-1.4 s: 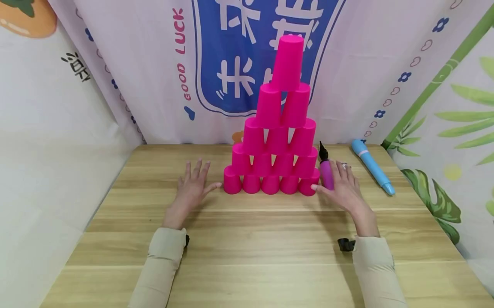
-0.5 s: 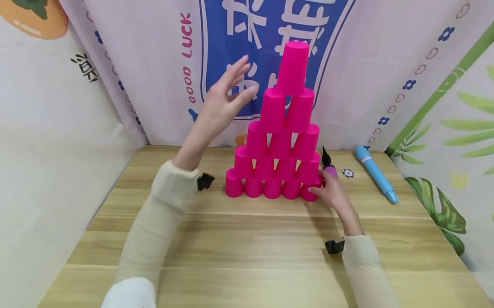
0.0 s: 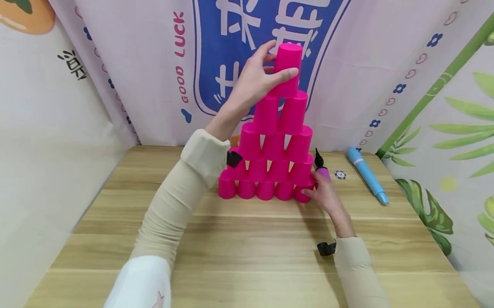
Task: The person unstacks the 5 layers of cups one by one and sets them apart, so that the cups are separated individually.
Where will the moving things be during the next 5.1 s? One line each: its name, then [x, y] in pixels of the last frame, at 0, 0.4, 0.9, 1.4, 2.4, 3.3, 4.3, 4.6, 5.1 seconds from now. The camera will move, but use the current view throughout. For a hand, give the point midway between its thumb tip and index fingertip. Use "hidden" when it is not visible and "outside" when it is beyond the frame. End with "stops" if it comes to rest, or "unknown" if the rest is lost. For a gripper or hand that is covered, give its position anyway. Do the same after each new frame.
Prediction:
pink plastic cup: [287, 70] [286, 71] [233, 60] [188, 105] [197, 154] [201, 152] stops
pink plastic cup: [266, 115] [266, 115] [266, 115] [266, 115] [266, 115] [266, 115] [258, 103] [232, 98] [186, 115]
left hand: [277, 57] [280, 58] [226, 48] [180, 97] [189, 148] [234, 88] [250, 96] [226, 89] [176, 104]

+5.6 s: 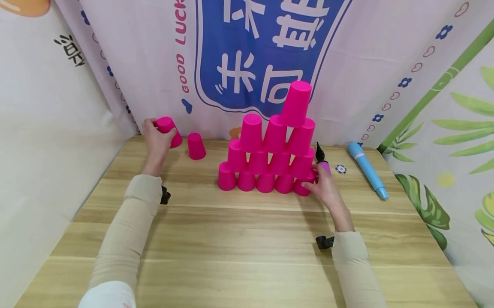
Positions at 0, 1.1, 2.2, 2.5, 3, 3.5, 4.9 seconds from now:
pink plastic cup: [169, 132] [176, 148] [181, 147] stops
pink plastic cup: [296, 104] [296, 104] [296, 104] [296, 104] [299, 104] [298, 103] [177, 103]
left hand: [160, 125] [168, 140] [239, 73] [287, 78] [292, 87] [293, 92] [166, 91]

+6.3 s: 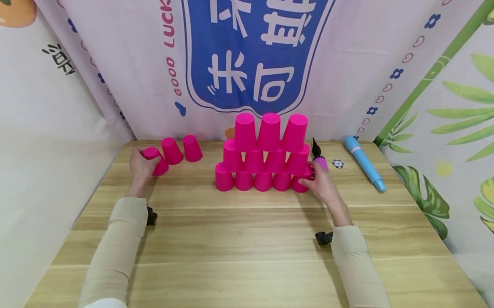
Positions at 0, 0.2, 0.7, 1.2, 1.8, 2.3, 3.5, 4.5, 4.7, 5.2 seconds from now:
pink plastic cup: [245, 132] [245, 132] [245, 132] [245, 132] [247, 131] [209, 121] [178, 156] [180, 158] [181, 159] [186, 160]
left hand: [145, 154] [143, 154] [180, 119] [237, 121] [239, 125] [199, 115] [168, 150] [170, 146] [186, 129] [261, 121]

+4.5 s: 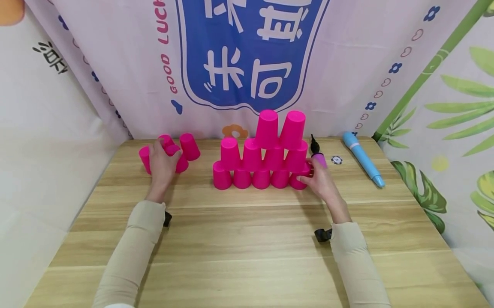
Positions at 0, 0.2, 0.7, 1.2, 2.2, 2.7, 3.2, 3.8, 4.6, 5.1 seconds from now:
pink plastic cup: [267, 129] [267, 129] [267, 129] [268, 129] [190, 130] [154, 154] [158, 167] [158, 170] stops
left hand: [166, 145] [182, 127] [258, 119] [262, 124] [184, 123] [147, 148] [147, 160] [148, 164] [179, 137] [276, 120]

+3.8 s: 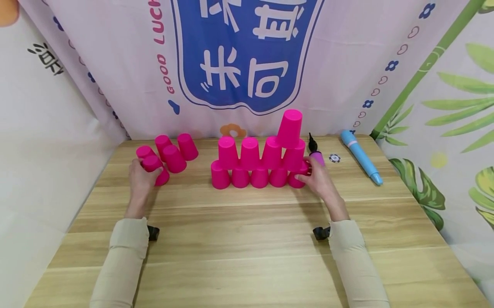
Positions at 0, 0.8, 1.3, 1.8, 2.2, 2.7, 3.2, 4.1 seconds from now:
pink plastic cup: [289, 128] [289, 128] [289, 128] [290, 129] [287, 126] [228, 121] [169, 150] [173, 173]
left hand: [146, 165] [176, 137] [272, 119] [284, 119] [282, 118] [223, 115] [162, 145] [164, 167]

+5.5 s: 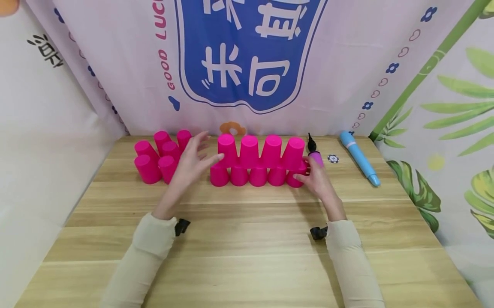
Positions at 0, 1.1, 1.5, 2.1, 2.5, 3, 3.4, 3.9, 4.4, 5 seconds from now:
pink plastic cup: [227, 151] [223, 150] [187, 153] [122, 164] [124, 178] [131, 180] stops
left hand: [209, 144] [215, 145] [179, 147] [113, 158] [112, 171] [120, 173] [117, 173] [168, 157] [237, 142] [243, 145]

